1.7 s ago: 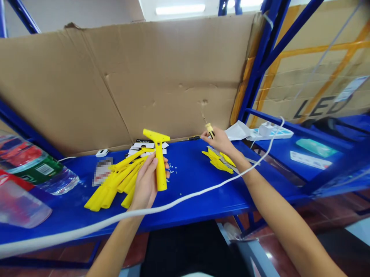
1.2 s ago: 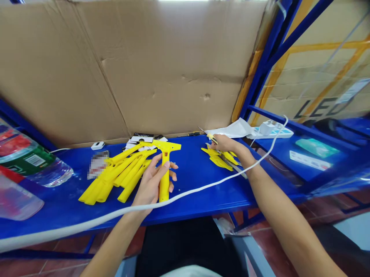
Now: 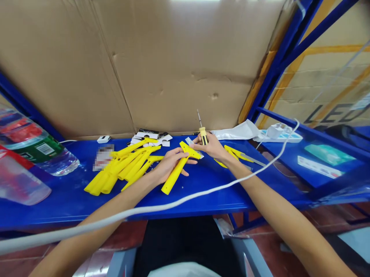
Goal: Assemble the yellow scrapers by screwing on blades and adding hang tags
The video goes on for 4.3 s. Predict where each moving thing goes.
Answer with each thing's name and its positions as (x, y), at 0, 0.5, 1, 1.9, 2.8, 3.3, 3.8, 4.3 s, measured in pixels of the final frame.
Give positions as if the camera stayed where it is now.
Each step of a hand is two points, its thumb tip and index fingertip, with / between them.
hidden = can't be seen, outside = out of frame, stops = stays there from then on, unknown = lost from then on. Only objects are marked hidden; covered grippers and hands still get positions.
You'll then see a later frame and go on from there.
yellow T-shaped scraper handle: (178, 168) (176, 169) (175, 172) (169, 167) (171, 168) (171, 167) (173, 167) (176, 166)
yellow and black screwdriver: (202, 132) (198, 136) (196, 138) (229, 140) (241, 117) (197, 127) (195, 134) (196, 133)
metal scraper blade: (190, 142) (192, 152) (188, 154) (177, 143) (178, 143) (178, 146) (178, 148) hidden
yellow blade clamp plate: hidden hidden hidden hidden (217, 124) (177, 139) (178, 142) (179, 145)
left hand: (191, 154)/(191, 151) (190, 156)/(190, 153) (194, 157)/(191, 154) (184, 145)/(176, 145) (184, 146)/(177, 146) (179, 144)/(176, 143) (182, 149)/(182, 146) (179, 144)/(182, 146)
right hand: (188, 147)/(197, 143) (186, 152)/(195, 147) (183, 151)/(190, 150) (227, 155)/(230, 149) (220, 124)/(233, 123) (179, 137)/(192, 134) (179, 148)/(189, 142) (181, 143)/(192, 143)

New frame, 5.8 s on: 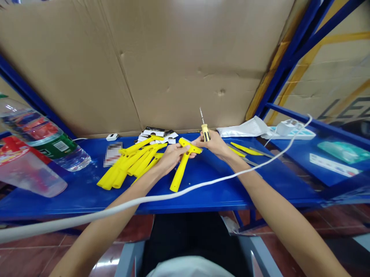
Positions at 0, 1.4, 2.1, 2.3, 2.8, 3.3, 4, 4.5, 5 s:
yellow T-shaped scraper handle: (182, 165) (186, 168) (187, 169) (182, 160) (159, 155) (169, 148) (174, 162) stops
yellow and black screwdriver: (205, 130) (207, 131) (207, 132) (208, 126) (192, 146) (189, 148) (204, 132) (198, 135) (197, 136)
metal scraper blade: hidden hidden hidden hidden (152, 127) (166, 127) (180, 139) stops
yellow blade clamp plate: (190, 146) (194, 149) (195, 150) (186, 139) (152, 132) (166, 130) (179, 142) stops
left hand: (191, 147)/(193, 147) (194, 147)/(197, 146) (196, 148)/(197, 148) (189, 141)/(190, 140) (154, 133)/(153, 125) (166, 129)/(165, 130) (181, 143)/(182, 142) (184, 145)/(184, 145) (183, 145)/(185, 145)
right hand: (190, 144)/(201, 138) (194, 147)/(206, 139) (196, 149)/(207, 139) (194, 143)/(205, 136) (186, 161)/(188, 156) (184, 160)/(187, 157) (187, 142)/(201, 141) (184, 149)/(195, 143) (184, 150)/(194, 145)

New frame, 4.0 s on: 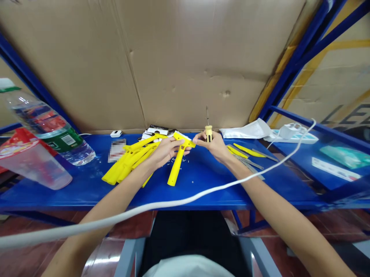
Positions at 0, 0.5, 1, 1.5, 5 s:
yellow T-shaped scraper handle: (178, 159) (179, 162) (178, 161) (178, 162) (193, 142)
yellow and black screwdriver: (209, 131) (203, 133) (202, 134) (202, 134) (219, 127)
metal scraper blade: (184, 137) (186, 137) (187, 138) (186, 137) (202, 123)
yellow blade clamp plate: (184, 140) (185, 141) (186, 141) (185, 140) (201, 126)
right hand: (192, 140)/(205, 139) (189, 146)/(199, 142) (189, 148)/(199, 144) (190, 147)/(200, 143) (203, 133)/(214, 132)

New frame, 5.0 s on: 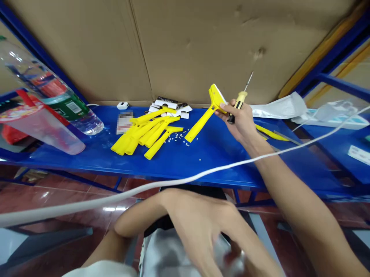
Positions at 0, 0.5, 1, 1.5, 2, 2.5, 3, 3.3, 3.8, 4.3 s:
yellow T-shaped scraper handle: (205, 118) (213, 110) (214, 109) (211, 125) (209, 132) (206, 138) (205, 142) stops
yellow and black screwdriver: (240, 99) (255, 93) (256, 94) (237, 100) (230, 103) (221, 108) (218, 111) (216, 111) (217, 111) (219, 110)
metal scraper blade: (220, 93) (234, 84) hidden hidden hidden hidden hidden hidden hidden hidden
yellow blade clamp plate: (217, 97) (230, 88) (232, 90) (215, 103) (209, 110) (202, 117) stops
right hand: (219, 106)/(232, 106) (232, 92)/(244, 99) (230, 95)/(243, 101) (216, 106)/(229, 106) (209, 112)/(222, 110) (203, 120)/(216, 114) (200, 123)/(212, 117) (199, 124)/(211, 117) (201, 121)/(212, 116) (203, 120)/(214, 114)

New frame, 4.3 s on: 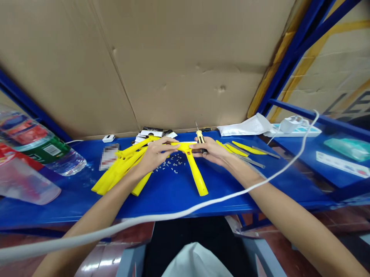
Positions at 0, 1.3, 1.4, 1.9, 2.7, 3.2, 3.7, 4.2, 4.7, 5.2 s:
yellow T-shaped scraper handle: (194, 167) (194, 163) (194, 162) (198, 164) (198, 158) (190, 151) (186, 146) (177, 140) (148, 131) (162, 145)
yellow and black screwdriver: (199, 136) (199, 137) (200, 136) (197, 138) (203, 132) (209, 128) (211, 128) (204, 129) (186, 150) (206, 131)
metal scraper blade: hidden hidden hidden hidden hidden hidden (194, 126) (184, 123) (157, 103) (174, 123)
yellow blade clamp plate: (184, 145) (185, 142) (185, 142) (183, 146) (187, 139) (192, 131) (193, 130) (183, 126) (156, 107) (173, 126)
left hand: (177, 149)/(182, 148) (176, 147)/(183, 143) (177, 147)/(183, 145) (179, 144)/(178, 146) (176, 139)/(172, 138) (196, 153)/(198, 134) (188, 147)/(198, 132) (178, 140)/(186, 127) (156, 125)/(151, 109) (173, 135)/(169, 124)
right hand: (187, 147)/(196, 139) (185, 145)/(187, 143) (184, 146)/(188, 143) (183, 152)/(189, 144) (184, 142)/(192, 139) (191, 135)/(201, 133) (194, 137)/(201, 131) (190, 138)/(197, 134) (181, 165)/(185, 161) (190, 139)/(194, 137)

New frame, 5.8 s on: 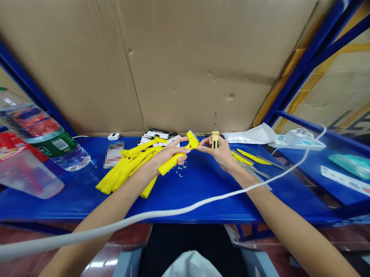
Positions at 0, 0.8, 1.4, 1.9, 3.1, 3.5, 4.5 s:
yellow T-shaped scraper handle: (176, 156) (177, 156) (176, 157) (175, 155) (166, 146) (175, 156) (173, 153)
yellow and black screwdriver: (215, 137) (214, 137) (210, 142) (214, 137) (210, 141) (216, 136) (196, 122)
metal scraper blade: (195, 137) (194, 136) (199, 140) (196, 135) (183, 121) (195, 138) hidden
yellow blade clamp plate: (193, 140) (193, 139) (196, 143) (194, 139) (182, 126) (194, 141) (189, 139)
left hand: (191, 152)/(191, 139) (190, 151)/(190, 139) (190, 154)/(192, 141) (189, 151)/(190, 138) (177, 140)/(176, 125) (189, 151)/(189, 138) (184, 147)/(184, 135)
right hand: (196, 147)/(209, 144) (197, 149)/(209, 146) (199, 152)/(207, 146) (200, 148)/(209, 145) (196, 148)/(202, 147) (199, 140)/(206, 139) (182, 136)/(192, 131)

